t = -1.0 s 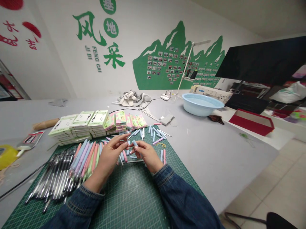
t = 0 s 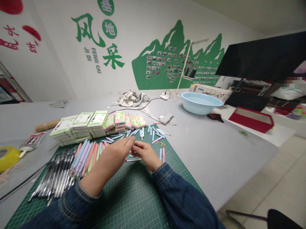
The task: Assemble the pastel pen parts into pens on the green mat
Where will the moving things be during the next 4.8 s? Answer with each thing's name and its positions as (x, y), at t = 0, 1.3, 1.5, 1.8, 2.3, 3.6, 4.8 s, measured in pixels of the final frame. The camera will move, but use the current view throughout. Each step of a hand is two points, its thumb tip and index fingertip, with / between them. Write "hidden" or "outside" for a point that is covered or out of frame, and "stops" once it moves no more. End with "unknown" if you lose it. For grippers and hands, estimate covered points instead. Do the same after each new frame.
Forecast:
light blue pen barrel: hidden (144, 140) (141, 142) (139, 142) (136, 144) (136, 148) (135, 151)
thin white pen refill: (133, 160) (131, 146) (128, 133) (131, 135) (133, 137) hidden hidden
left hand: (127, 148)/(137, 141) (126, 146)/(127, 146) (122, 132)/(121, 131) (127, 132)/(127, 132) (133, 134)/(132, 133) (132, 132)/(130, 136) (131, 135)/(130, 138)
right hand: (132, 146)/(129, 146) (144, 138)/(140, 135) (141, 141)/(137, 138) (139, 143)/(135, 140) (137, 145)/(132, 141) (138, 144)/(130, 145) (135, 148)/(131, 147)

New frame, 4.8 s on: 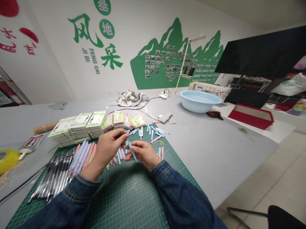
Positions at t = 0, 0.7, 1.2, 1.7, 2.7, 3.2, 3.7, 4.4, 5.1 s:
light blue pen barrel: (132, 151) (132, 152) (129, 149) (131, 148) (137, 146) (140, 143) stops
thin white pen refill: hidden hidden (126, 141) (120, 140) (121, 143) (118, 157) (126, 165) (127, 153) hidden
left hand: (128, 135)/(128, 138) (129, 135)/(128, 138) (125, 134)/(124, 135) (116, 136)/(116, 135) (115, 137)/(115, 136) (124, 140)/(125, 146) (137, 147)/(137, 152) (137, 149)/(135, 154) (136, 149)/(137, 150)
right hand: (132, 147)/(128, 147) (131, 148)/(128, 148) (128, 154)/(128, 146) (130, 151)/(131, 147) (137, 141)/(137, 136) (143, 136)/(144, 134) (145, 134)/(147, 131) stops

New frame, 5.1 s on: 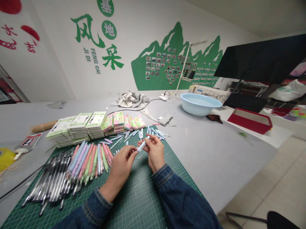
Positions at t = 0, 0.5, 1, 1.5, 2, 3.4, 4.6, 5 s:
light blue pen barrel: (142, 146) (142, 146) (142, 146) (138, 149) (139, 146) (137, 150) (134, 150) (134, 150)
left hand: (137, 152)/(137, 152) (138, 152)/(136, 152) (136, 150)/(135, 152) (138, 152)/(139, 148) (133, 148)/(131, 148) (141, 149)/(141, 149) (138, 150)/(137, 150) (138, 151)/(138, 150)
right hand: (146, 138)/(148, 135) (147, 137)/(152, 135) (145, 138)/(149, 135) (141, 146)/(143, 145) (146, 143)/(143, 142) (142, 143)/(145, 147) (143, 143)/(147, 144) (143, 144)/(146, 145)

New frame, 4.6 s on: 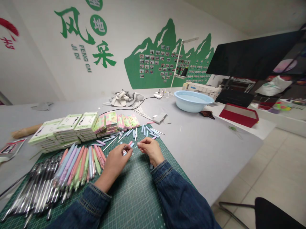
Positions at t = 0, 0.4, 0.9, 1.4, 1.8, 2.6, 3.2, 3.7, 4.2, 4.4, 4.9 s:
light blue pen barrel: (127, 151) (128, 151) (127, 151) (127, 148) (128, 148) (131, 146) (130, 145) (129, 146) (122, 152) (121, 152) (124, 149)
right hand: (137, 143)/(141, 144) (136, 144)/(140, 145) (136, 144)/(140, 145) (132, 147)/(133, 146) (133, 146)/(133, 146) (133, 146)/(133, 144) (134, 144)/(133, 143) (143, 137)/(143, 136) (144, 139)/(143, 139) (142, 140)/(142, 141) (138, 141)/(133, 139)

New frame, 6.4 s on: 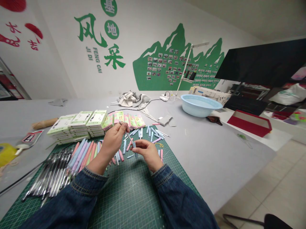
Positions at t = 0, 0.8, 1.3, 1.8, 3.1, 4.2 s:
light blue pen barrel: (134, 147) (135, 150) (134, 153) (133, 154) (140, 145) (136, 143)
thin white pen refill: (129, 137) hidden hidden hidden hidden (128, 162)
left hand: (126, 124)/(128, 132) (134, 132)/(132, 139) (133, 135)/(131, 142) (132, 133)/(131, 139) (138, 146)/(140, 143) (129, 138)/(130, 136)
right hand: (133, 150)/(132, 145) (134, 148)/(132, 144) (132, 148)/(129, 147) (133, 148)/(129, 148) (145, 144)/(146, 143) (140, 146)/(140, 143)

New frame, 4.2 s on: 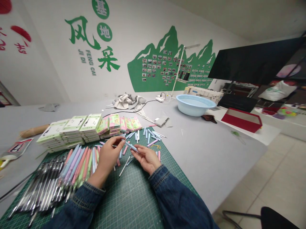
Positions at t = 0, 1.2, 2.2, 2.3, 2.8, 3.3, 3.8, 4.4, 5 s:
light blue pen part: hidden hidden (120, 141) (119, 142) (120, 143) (130, 149) stops
left hand: (125, 141)/(126, 139) (125, 147)/(124, 147) (121, 145)/(120, 148) (120, 142)/(118, 146) (121, 142)/(120, 143) (129, 153)/(130, 151) (128, 154)/(130, 152) (130, 153)/(134, 148) (128, 152)/(130, 150)
right hand: (137, 149)/(137, 146) (144, 145)/(144, 142) (144, 143)/(143, 143) (143, 143)/(142, 144) (140, 143)/(141, 145) (139, 142)/(141, 143) (136, 145)/(138, 145) (134, 146)/(137, 147) (135, 148)/(135, 148)

